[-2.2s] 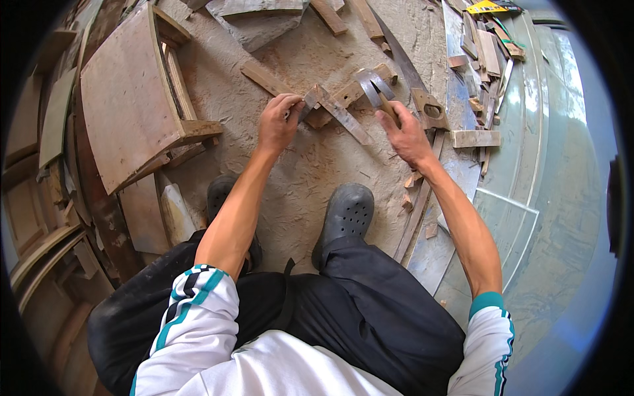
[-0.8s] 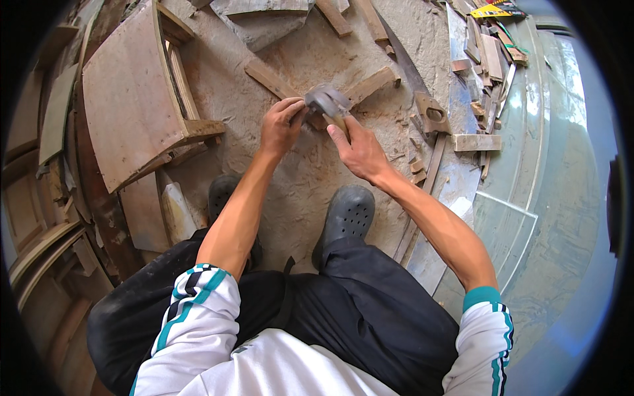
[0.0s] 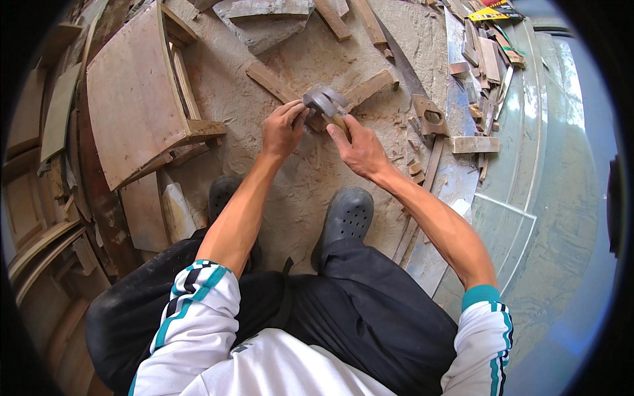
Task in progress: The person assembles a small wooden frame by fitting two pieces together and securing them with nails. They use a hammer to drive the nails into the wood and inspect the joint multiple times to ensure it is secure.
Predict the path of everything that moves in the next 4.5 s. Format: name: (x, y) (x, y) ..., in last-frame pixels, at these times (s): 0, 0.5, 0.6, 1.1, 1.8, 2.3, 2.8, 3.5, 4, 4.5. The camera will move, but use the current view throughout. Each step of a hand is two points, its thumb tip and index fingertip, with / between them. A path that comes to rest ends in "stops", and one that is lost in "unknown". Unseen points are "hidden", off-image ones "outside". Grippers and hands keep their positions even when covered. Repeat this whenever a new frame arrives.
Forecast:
claw hammer with wooden handle: (334, 115) (336, 112) (341, 113) (341, 122) (346, 118) (354, 132) (356, 128) (349, 122) (348, 124) (346, 117)
small L-shaped wooden frame: (306, 112) (309, 111) (311, 108) (307, 112) (309, 110) (318, 102) (318, 101) (321, 103) (321, 102) (313, 109)
left hand: (306, 111)/(306, 104) (306, 115)/(301, 107) (308, 121)/(296, 110) (309, 128)/(289, 125) stops
right hand: (331, 127)/(340, 131) (335, 125)/(342, 131) (338, 125)/(346, 131) (336, 134)/(343, 134) (341, 131)/(344, 127) (338, 140)/(343, 137) (352, 137)/(364, 134) (349, 131)/(363, 110) (352, 130)/(365, 110) (347, 113)/(345, 138)

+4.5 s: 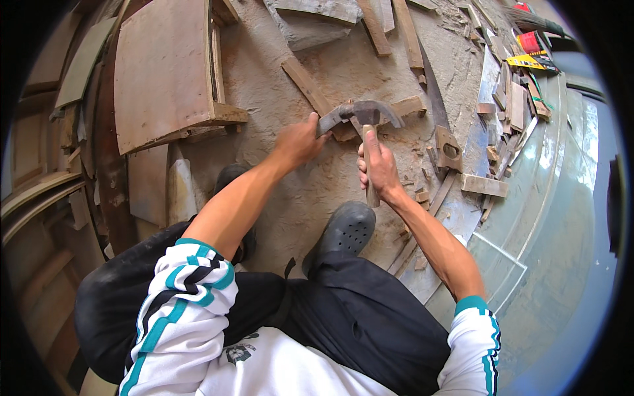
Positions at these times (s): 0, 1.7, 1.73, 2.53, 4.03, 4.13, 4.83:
claw hammer with wooden handle: (369, 134) (352, 130) (354, 129) (362, 125) (374, 131) (373, 125) (376, 134)
small L-shaped wooden frame: (337, 117) (325, 123) (325, 123) (333, 119) (345, 114) stops
right hand: (371, 131)/(362, 153) (347, 143)/(359, 150) (347, 141)/(359, 148) (353, 137)/(363, 143) (375, 142)/(393, 120) (375, 132)/(392, 113) (382, 137)/(362, 156)

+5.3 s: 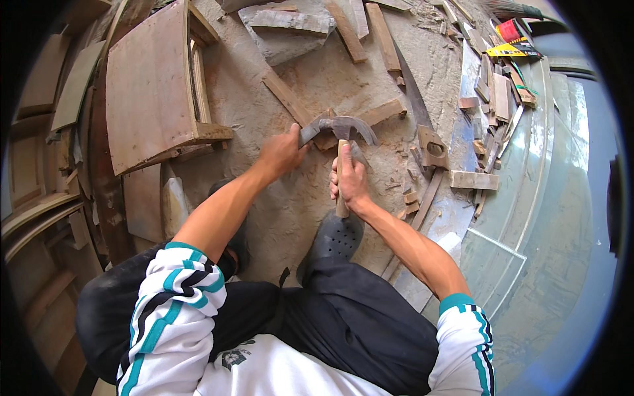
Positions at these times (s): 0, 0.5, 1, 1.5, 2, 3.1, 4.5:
claw hammer with wooden handle: (343, 146) (339, 141) (347, 122) (354, 126) (355, 157) (353, 141) (352, 139)
small L-shaped wooden frame: (315, 126) (312, 132) (321, 122) (322, 121) (324, 120) stops
right hand: (347, 144)/(335, 168) (331, 152)/(341, 155) (339, 135)/(348, 146) (342, 140)/(346, 146) (350, 168)/(362, 154) (355, 150)/(372, 132) (357, 149)/(370, 125)

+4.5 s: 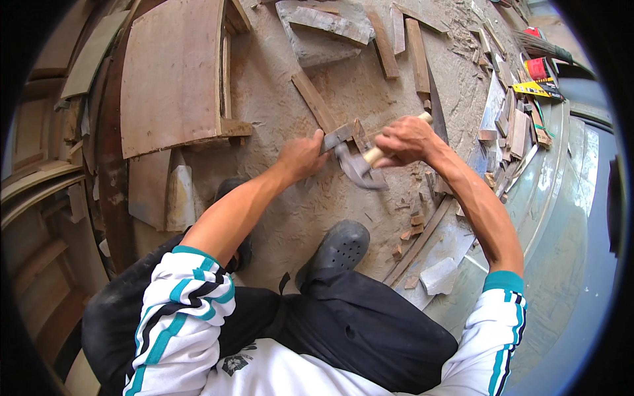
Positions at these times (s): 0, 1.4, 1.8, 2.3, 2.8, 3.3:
claw hammer with wooden handle: (372, 155) (379, 140) (364, 144) (358, 152) (364, 149) (361, 177)
small L-shaped wooden frame: (350, 130) (347, 129) (333, 136) (333, 135) (337, 133) (352, 127)
right hand: (375, 167)/(391, 145) (384, 131)/(374, 161) (371, 137)/(372, 167) (354, 167)/(367, 169) (359, 159)/(369, 163) (362, 185)/(373, 175)

